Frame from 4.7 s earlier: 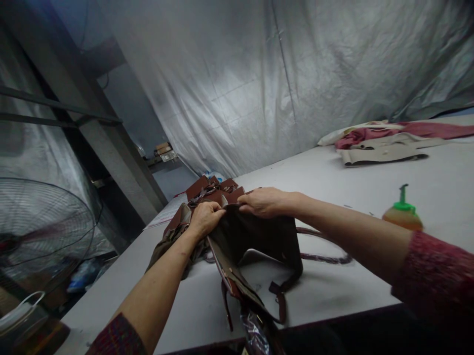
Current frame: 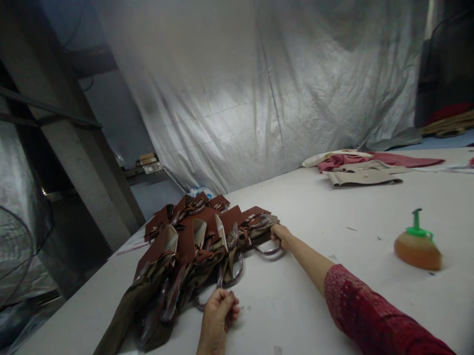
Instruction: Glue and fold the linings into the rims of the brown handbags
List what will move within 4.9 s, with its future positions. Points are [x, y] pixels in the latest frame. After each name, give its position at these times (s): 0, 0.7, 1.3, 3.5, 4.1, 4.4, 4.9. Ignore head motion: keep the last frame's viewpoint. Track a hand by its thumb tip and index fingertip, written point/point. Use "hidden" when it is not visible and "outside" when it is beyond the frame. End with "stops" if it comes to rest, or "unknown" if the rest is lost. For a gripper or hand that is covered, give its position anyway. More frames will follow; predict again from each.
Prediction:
brown handbag with olive lining: [259, 228] [297, 272] [308, 296] [285, 338] outside outside outside
left hand: [235, 291]/[232, 301] [233, 290]/[244, 290] [251, 298]/[240, 259] [213, 319]/[212, 303] [221, 319]/[218, 307] [224, 321]/[223, 306] [229, 315]/[228, 309]
right hand: [267, 225]/[268, 226] [334, 283]/[312, 271] [399, 302]/[368, 296] unknown

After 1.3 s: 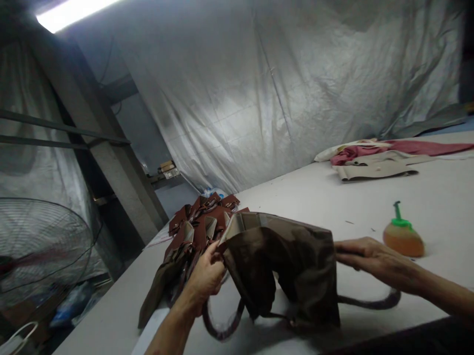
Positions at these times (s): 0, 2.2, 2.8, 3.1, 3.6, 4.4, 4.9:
brown handbag with olive lining: [280, 268] [262, 295] [258, 305] [258, 309] [262, 308] [261, 299] [260, 300]
left hand: [234, 264]/[231, 242] [210, 275]/[211, 268] [215, 276]/[215, 271] [217, 276]/[218, 270] [220, 273]/[222, 272] [220, 265]/[222, 266] [220, 267]/[222, 273]

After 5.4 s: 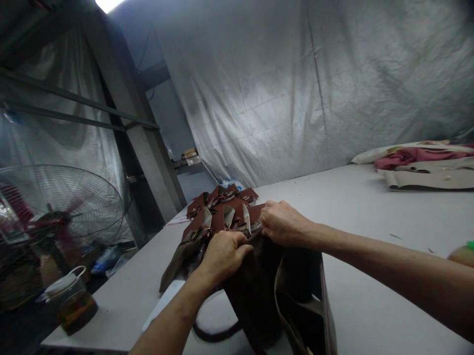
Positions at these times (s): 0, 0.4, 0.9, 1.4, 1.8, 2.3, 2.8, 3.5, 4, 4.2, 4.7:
brown handbag with olive lining: [280, 291] [279, 291] [276, 290] [277, 291] [278, 287] [304, 295] [305, 296] [309, 293] [271, 278] [270, 276] [271, 274]
left hand: [251, 249]/[249, 254] [253, 253]/[262, 242] [259, 243]/[269, 235] [262, 242]/[267, 235] [252, 229]/[254, 233] [248, 235]/[249, 238] [249, 239]/[252, 238] [248, 231]/[246, 233] [227, 251]/[235, 222] [244, 258]/[252, 238] [254, 257]/[251, 256]
right hand: [266, 227]/[268, 231] [279, 227]/[275, 233] [275, 223]/[272, 228] [278, 225]/[273, 230] [270, 217]/[270, 219] [265, 232]/[269, 229] [271, 222]/[270, 227] [265, 218]/[267, 217] [298, 237]/[286, 219] [298, 240]/[286, 224] [298, 238]/[285, 226]

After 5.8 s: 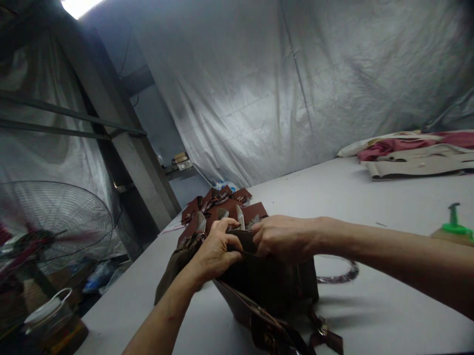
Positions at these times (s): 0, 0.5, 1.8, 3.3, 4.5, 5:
brown handbag with olive lining: [267, 286] [269, 283] [269, 279] [274, 282] [277, 288] [278, 289]
left hand: [242, 257]/[244, 258] [240, 243]/[238, 247] [239, 234]/[236, 238] [233, 252]/[229, 237] [235, 242]/[234, 244] [236, 244]/[233, 244]
right hand: [269, 248]/[270, 257] [301, 239]/[288, 221] [285, 230]/[284, 234] [264, 228]/[262, 231] [248, 233]/[246, 236] [243, 238]/[237, 239]

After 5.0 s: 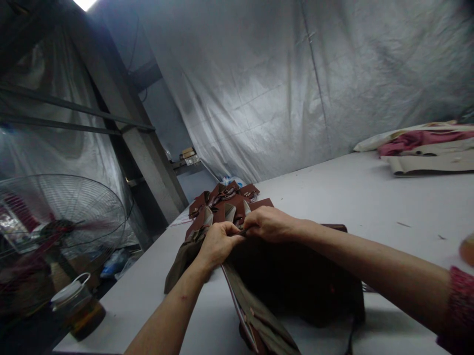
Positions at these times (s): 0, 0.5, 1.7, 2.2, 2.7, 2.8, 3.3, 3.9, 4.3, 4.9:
brown handbag with olive lining: [289, 286] [286, 284] hidden [316, 257] [276, 273] [273, 287] [283, 295] stops
left hand: [245, 239]/[242, 239] [243, 235]/[240, 240] [212, 209]/[215, 216] [239, 251]/[234, 241] [231, 252]/[233, 246] [232, 257]/[235, 253] [236, 260]/[236, 257] [237, 256]/[237, 258] stops
right hand: [253, 233]/[246, 234] [253, 207]/[260, 222] unknown

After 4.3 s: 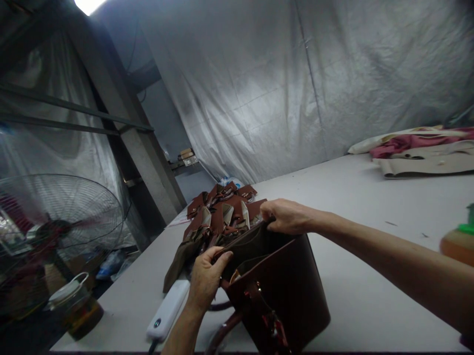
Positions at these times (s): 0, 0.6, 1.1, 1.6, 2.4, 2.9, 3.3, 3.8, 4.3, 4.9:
brown handbag with olive lining: [276, 286] [275, 286] [276, 286] [274, 285] [276, 286] [265, 289] [265, 292] [264, 290] [262, 289] [255, 269]
left hand: [232, 252]/[232, 255] [232, 253]/[233, 257] [233, 253]/[234, 256] [233, 253]/[234, 257] [256, 239]/[252, 243] [247, 236]/[245, 241] [245, 238]/[242, 241] [249, 241]/[254, 237] [254, 237]/[254, 228] [218, 233]/[216, 236]
right hand: [273, 228]/[266, 224] [266, 230]/[268, 232] [269, 224]/[271, 229] [268, 223]/[267, 227] [272, 225]/[271, 229] [270, 217]/[271, 217] [266, 229]/[268, 234] [269, 226]/[266, 230] [265, 226]/[265, 229] [268, 220]/[267, 217]

